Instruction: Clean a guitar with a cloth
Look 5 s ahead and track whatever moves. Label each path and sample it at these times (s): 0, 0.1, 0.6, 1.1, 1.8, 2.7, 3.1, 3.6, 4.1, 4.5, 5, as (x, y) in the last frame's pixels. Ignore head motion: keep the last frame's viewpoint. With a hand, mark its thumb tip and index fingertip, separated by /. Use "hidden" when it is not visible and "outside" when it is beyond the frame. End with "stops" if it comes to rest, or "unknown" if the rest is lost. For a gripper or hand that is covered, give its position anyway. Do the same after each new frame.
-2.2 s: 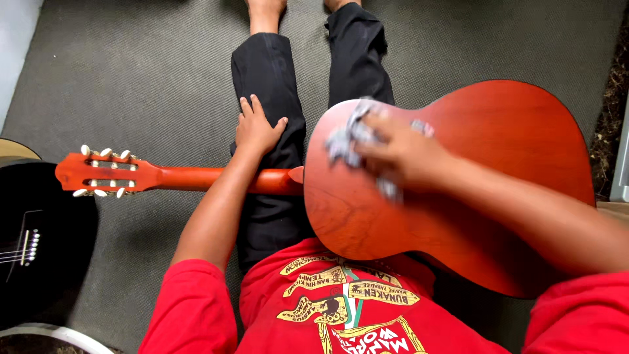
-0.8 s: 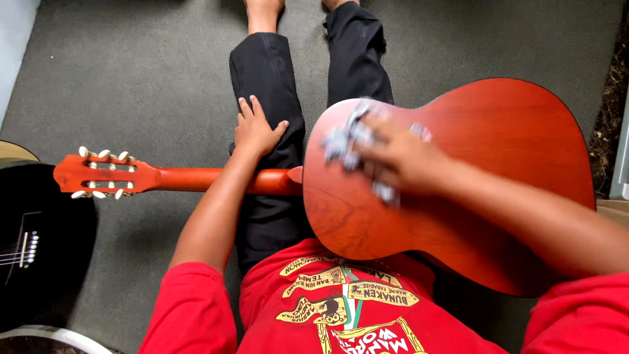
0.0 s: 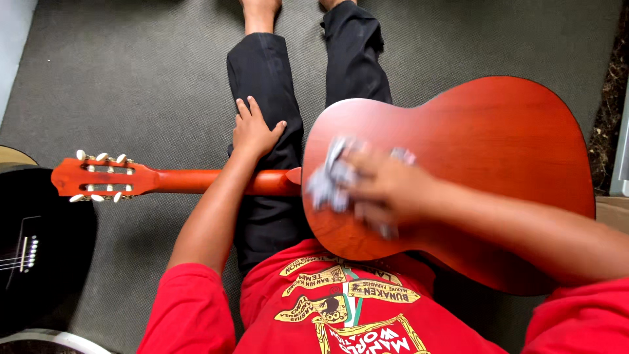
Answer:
blue-grey patterned cloth: (341, 180) (334, 225) (354, 115) (343, 150) (331, 158) (329, 114) (318, 209) (318, 160) (334, 100) (325, 223) (335, 113)
right hand: (353, 213)/(339, 192) (354, 266)/(338, 246) (360, 138)/(349, 116) (353, 175)/(342, 157) (342, 179)/(328, 161) (333, 134)/(322, 116) (330, 240)/(315, 231) (332, 186)/(316, 174) (335, 118)/(324, 101) (339, 254)/(319, 241) (341, 140)/(328, 118)

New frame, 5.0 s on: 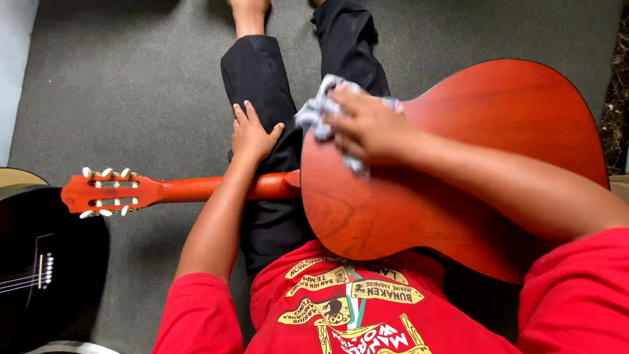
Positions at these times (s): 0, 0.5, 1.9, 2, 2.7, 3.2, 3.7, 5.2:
red-brown classical guitar: (413, 177) (413, 177) (416, 181) (414, 188) (418, 185) (359, 172) (357, 182) (369, 191)
blue-grey patterned cloth: (330, 115) (330, 132) (343, 170) (356, 130) (334, 221) (337, 217) (361, 115) (359, 164)
left hand: (280, 125)/(246, 103) (280, 126)/(246, 103) (285, 167)/(282, 148) (284, 183)/(287, 166) (283, 199)/(284, 163) (241, 187)/(235, 167) (241, 187)/(235, 166) (243, 136)/(257, 114)
right hand: (338, 141)/(323, 121) (344, 154)/(324, 122) (359, 192)/(340, 164) (364, 155)/(354, 123) (345, 249)/(321, 226) (352, 242)/(329, 227) (361, 139)/(348, 114) (373, 188)/(355, 153)

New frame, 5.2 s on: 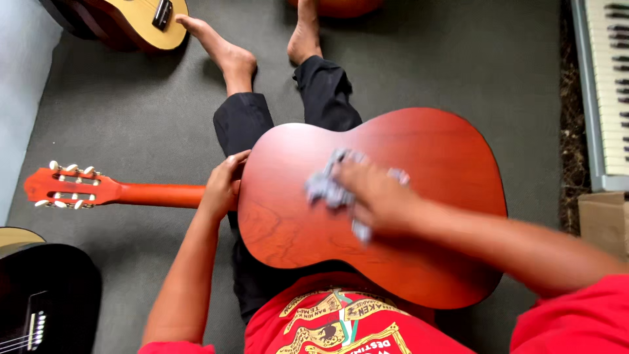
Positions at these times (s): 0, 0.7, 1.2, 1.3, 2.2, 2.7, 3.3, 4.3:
red-brown classical guitar: (346, 197) (349, 199) (350, 200) (349, 203) (348, 205) (368, 206) stops
blue-grey patterned cloth: (339, 185) (323, 194) (340, 139) (334, 152) (364, 146) (336, 207) (346, 186) (339, 163)
left hand: (239, 166)/(251, 148) (245, 154)/(258, 150) (248, 155)/(260, 151) (249, 155)/(260, 150) (256, 170)/(259, 157) (268, 169)/(273, 160) stops
right hand: (353, 206)/(335, 175) (344, 216)/(320, 188) (344, 153)/(335, 129) (338, 170)/(328, 143) (355, 152)/(350, 134) (344, 240)/(331, 212) (348, 213)/(336, 184) (340, 192)/(326, 163)

